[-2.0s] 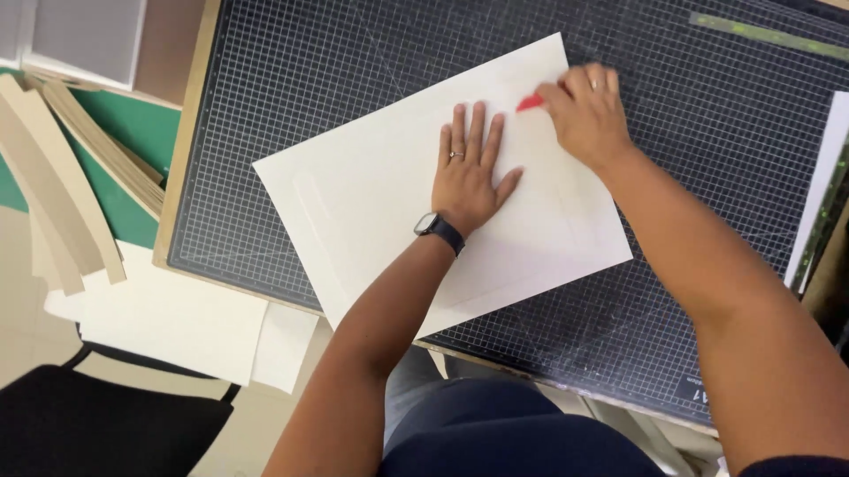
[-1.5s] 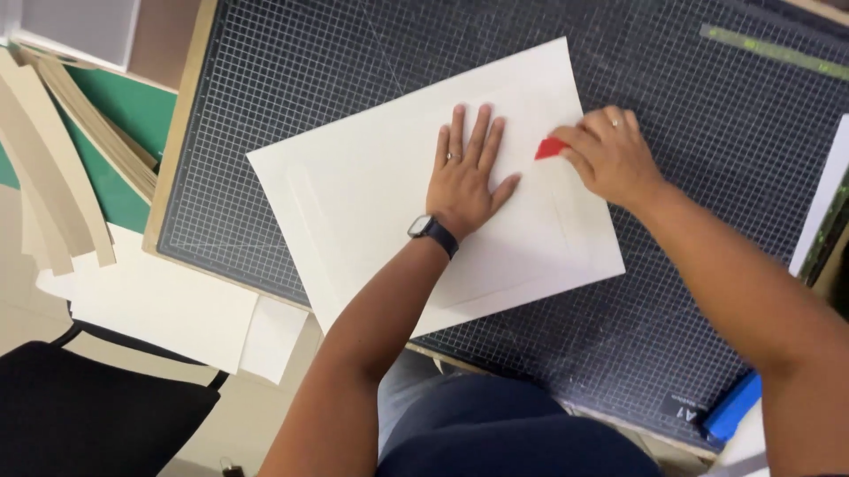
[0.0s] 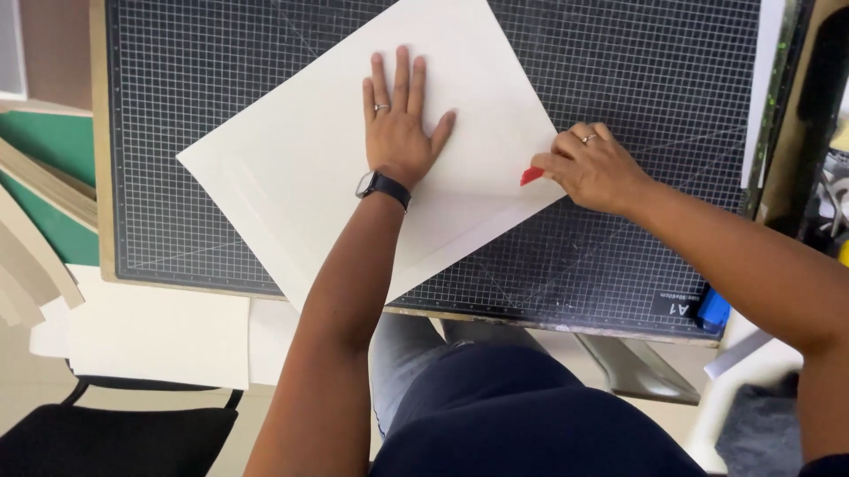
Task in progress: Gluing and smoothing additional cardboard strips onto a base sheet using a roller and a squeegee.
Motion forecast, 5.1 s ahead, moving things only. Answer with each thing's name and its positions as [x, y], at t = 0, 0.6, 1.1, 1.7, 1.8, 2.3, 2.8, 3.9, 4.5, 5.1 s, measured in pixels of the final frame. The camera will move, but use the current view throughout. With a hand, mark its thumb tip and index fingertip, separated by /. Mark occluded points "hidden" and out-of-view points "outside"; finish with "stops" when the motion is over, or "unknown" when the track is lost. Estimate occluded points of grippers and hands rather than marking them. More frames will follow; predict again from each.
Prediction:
red squeegee: [535, 174] [581, 140] [547, 151] [484, 40] [474, 23] [532, 20] [531, 187] [506, 65] [504, 57] [522, 140]
large white base sheet: [377, 162] [386, 163] [382, 157] [376, 163] [375, 164] [381, 162] [405, 190] [398, 193] [402, 193] [407, 191]
left hand: [454, 111]/[419, 57] [474, 112]/[431, 61] [483, 116]/[442, 57] [477, 119]/[438, 60] [477, 121]/[438, 62] [478, 118]/[443, 58] [505, 176]/[486, 117] [502, 174]/[484, 113] [502, 176]/[484, 116] [495, 172]/[485, 117]
right hand: [550, 173]/[536, 163] [584, 158]/[599, 117] [551, 169]/[566, 136] [488, 66]/[502, 16] [478, 51]/outside [532, 34]/outside [545, 191]/[535, 175] [519, 68]/[511, 52] [516, 66]/[513, 40] [535, 145]/[529, 127]

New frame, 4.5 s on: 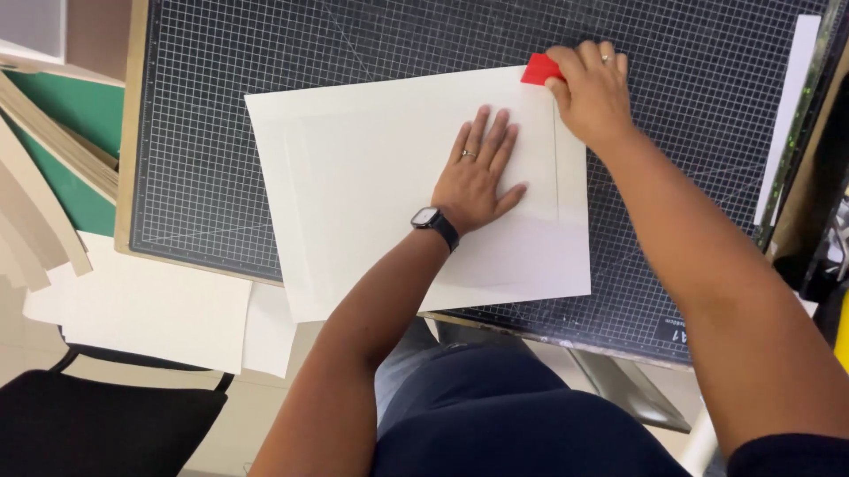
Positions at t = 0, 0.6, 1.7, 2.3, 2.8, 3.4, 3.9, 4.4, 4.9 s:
red squeegee: [540, 69] [548, 152] [558, 272] [556, 274] [548, 183] [545, 119] [552, 238] [555, 241] [557, 243]
right hand: [551, 79]/[550, 53] [561, 158]/[556, 140] [576, 271]/[565, 265] [581, 277]/[562, 266] [570, 183]/[559, 181] [559, 125]/[552, 98] [573, 232]/[567, 231] unknown

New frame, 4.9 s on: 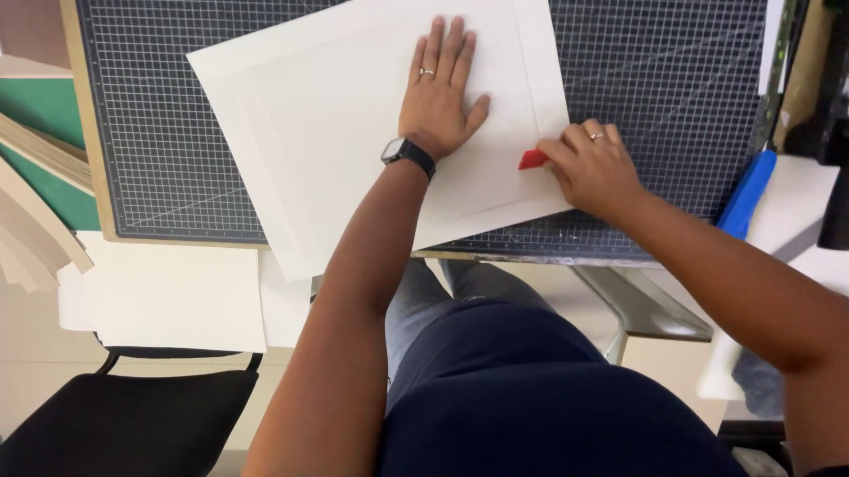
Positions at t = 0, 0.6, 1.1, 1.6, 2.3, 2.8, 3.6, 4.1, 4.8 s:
red squeegee: [533, 159] [574, 147] [557, 164] outside outside outside outside [358, 81] [266, 67]
large white base sheet: [391, 126] [399, 129] [411, 109] [402, 115] [404, 116] [400, 108] [402, 113] [390, 108] [362, 117]
left hand: [487, 97]/[472, 35] [497, 112]/[481, 62] [517, 115]/[508, 58] [506, 129]/[499, 75] [503, 139]/[497, 84] [502, 138]/[496, 83] [500, 144]/[494, 91] [402, 220]/[386, 173] [365, 254]/[345, 210]
right hand: [550, 161]/[545, 153] [573, 165]/[592, 130] [567, 178]/[564, 149] outside outside outside [556, 18]/outside [379, 99]/[355, 60] [311, 83]/[260, 59]

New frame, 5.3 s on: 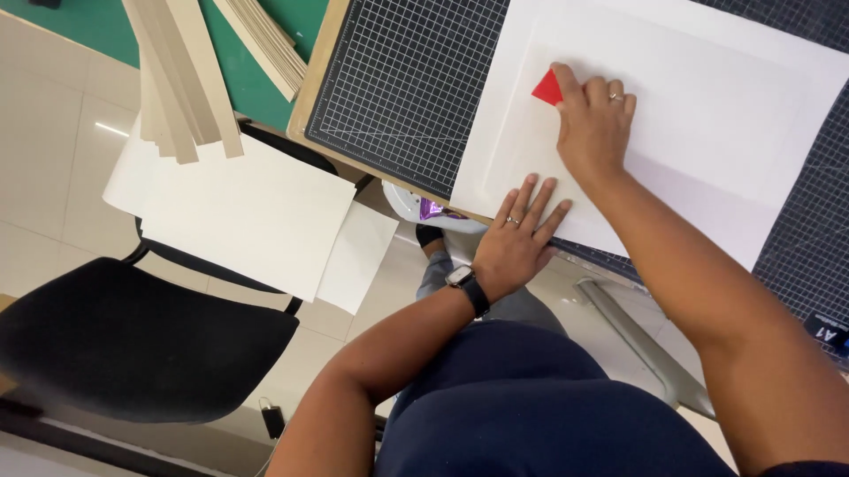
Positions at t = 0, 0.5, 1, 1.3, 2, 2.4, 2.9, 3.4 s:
red squeegee: [548, 89] [510, 168] [517, 158] [515, 168] [508, 160] [533, 41] outside hidden
large white base sheet: [642, 123] [638, 128] [637, 130] [634, 135] [637, 131] [639, 123] [651, 128] [665, 141]
left hand: [557, 251]/[570, 200] [540, 266]/[552, 219] [535, 268]/[550, 220] [530, 271]/[546, 224] [526, 269]/[541, 223] [523, 267]/[540, 223] [516, 267]/[538, 225] [532, 279]/[504, 242]
right hand: [560, 111]/[553, 79] [530, 169]/[520, 150] [536, 170]/[516, 153] [537, 171]/[517, 157] [522, 169]/[514, 138] [562, 67]/[544, 29] outside outside

